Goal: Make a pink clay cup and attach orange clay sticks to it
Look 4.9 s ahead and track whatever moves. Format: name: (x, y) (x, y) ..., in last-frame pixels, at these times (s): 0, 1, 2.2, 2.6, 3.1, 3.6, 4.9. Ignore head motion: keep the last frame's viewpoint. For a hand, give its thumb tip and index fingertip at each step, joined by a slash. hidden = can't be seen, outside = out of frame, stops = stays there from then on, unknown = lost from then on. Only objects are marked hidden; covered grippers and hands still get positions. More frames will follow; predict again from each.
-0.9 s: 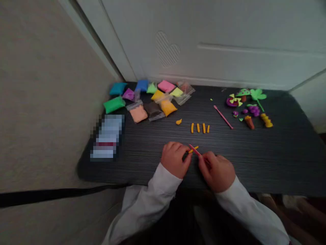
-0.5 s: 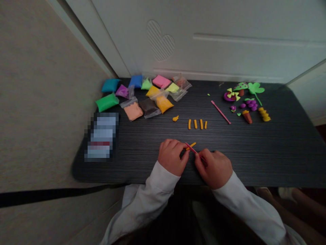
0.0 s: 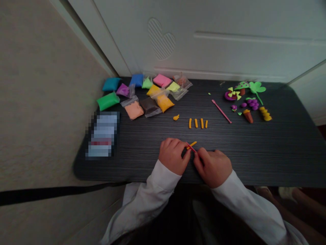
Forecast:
pink plastic clay knife: (194, 150) (190, 148) (230, 138) (228, 137) (227, 137) (228, 137) (234, 143)
left hand: (190, 149)/(189, 147) (187, 149)/(187, 149) (175, 118)/(176, 119) (175, 120)/(177, 113) (176, 119)/(177, 118) (174, 123)/(177, 123) (177, 124)/(176, 121)
right hand: (196, 155)/(201, 161) (195, 155)/(199, 159) (232, 143)/(230, 142) (231, 141)/(231, 136) (232, 142)/(231, 138) (233, 142)/(231, 138) (194, 149)/(190, 146)

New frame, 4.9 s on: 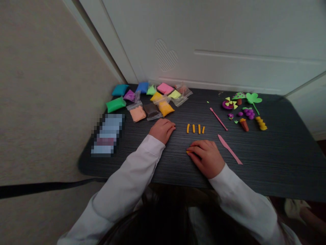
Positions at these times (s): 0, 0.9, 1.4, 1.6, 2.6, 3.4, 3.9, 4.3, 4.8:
left hand: (176, 128)/(175, 126) (188, 152)/(190, 148) (187, 152)/(190, 149) (187, 152)/(190, 147) (178, 143)/(181, 140) stops
right hand: (190, 153)/(187, 151) (193, 156)/(191, 149) (194, 155)/(190, 148) (195, 155)/(191, 148) (194, 158)/(195, 149) (189, 169)/(189, 150) (187, 169)/(188, 148) (186, 170)/(185, 150) (187, 168)/(188, 147)

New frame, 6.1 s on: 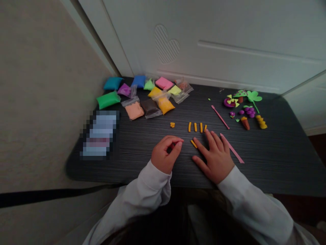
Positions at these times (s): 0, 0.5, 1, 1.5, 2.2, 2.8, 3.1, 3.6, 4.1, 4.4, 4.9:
orange clay stick: (194, 144) (190, 147) (187, 151) (186, 150) (185, 150) (186, 148) (186, 149) (186, 150) (189, 142) (187, 143) (184, 146)
left hand: (181, 144)/(184, 143) (180, 144)/(184, 143) (181, 144)/(184, 143) (180, 145)/(184, 143) (180, 145)/(184, 143) (180, 145)/(184, 143) (180, 144)/(184, 143) (180, 145)/(184, 143) (178, 144)/(181, 142) (176, 143)/(180, 142) (173, 145)/(178, 143)
right hand: (191, 162)/(192, 143) (188, 166)/(188, 145) (187, 169)/(185, 147) (187, 166)/(188, 145) (185, 169)/(184, 147) (185, 167)/(185, 146) (186, 165)/(186, 145) (185, 168)/(184, 146) (187, 163)/(188, 142) (186, 163)/(186, 142) (185, 167)/(183, 146)

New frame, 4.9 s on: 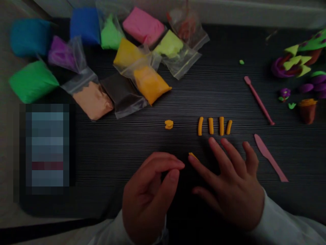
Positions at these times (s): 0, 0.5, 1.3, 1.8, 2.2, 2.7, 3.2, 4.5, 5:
orange clay stick: (192, 156) (201, 150) hidden hidden (206, 160) (196, 169) hidden (202, 158) (197, 164)
left hand: (173, 172)/(183, 171) (176, 168)/(183, 166) (181, 172)/(184, 163) (182, 173)/(187, 166) (183, 171)/(186, 164) (183, 170)/(185, 163) (183, 169)/(186, 164) (181, 169)/(186, 164) (181, 172)/(185, 163)
right hand: (194, 190)/(191, 159) (202, 160)/(205, 150) (199, 192)/(199, 161) (193, 197)/(192, 165) (199, 189)/(200, 155) (195, 199)/(192, 163) (195, 196)/(194, 161) (197, 187)/(197, 152) (193, 189)/(189, 159)

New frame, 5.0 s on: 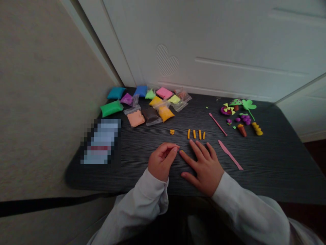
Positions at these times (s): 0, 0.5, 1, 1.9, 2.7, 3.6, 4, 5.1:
orange clay stick: (187, 153) (184, 156) hidden hidden (185, 148) (185, 148) (179, 155) (177, 154)
left hand: (178, 149)/(180, 148) (178, 149)/(180, 149) (178, 148)/(180, 149) (177, 148)/(180, 149) (170, 145)/(172, 144) stops
right hand: (185, 172)/(182, 151) (184, 173)/(181, 151) (186, 168)/(184, 147) (184, 171)/(182, 149) (184, 169)/(184, 148) (182, 169)/(182, 148) (180, 175)/(177, 152) (177, 174)/(174, 152)

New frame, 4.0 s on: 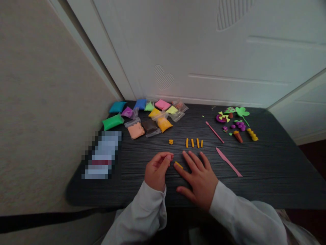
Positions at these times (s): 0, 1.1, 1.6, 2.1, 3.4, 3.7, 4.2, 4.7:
orange clay stick: (179, 165) (177, 164) (179, 160) (181, 156) (183, 159) (183, 159) (190, 180) (195, 187)
left hand: (171, 156)/(172, 154) (170, 156)/(172, 155) (171, 156)/(173, 155) (171, 156)/(173, 155) (171, 156)/(172, 154) (171, 155)/(172, 153) (183, 180)/(196, 176) (193, 189)/(202, 181)
right hand: (181, 185)/(176, 162) (178, 184)/(174, 162) (178, 181)/(176, 160) (181, 178)/(179, 157) (182, 165)/(187, 158) (185, 162)/(185, 158) (197, 182)/(192, 176) (197, 193)/(192, 180)

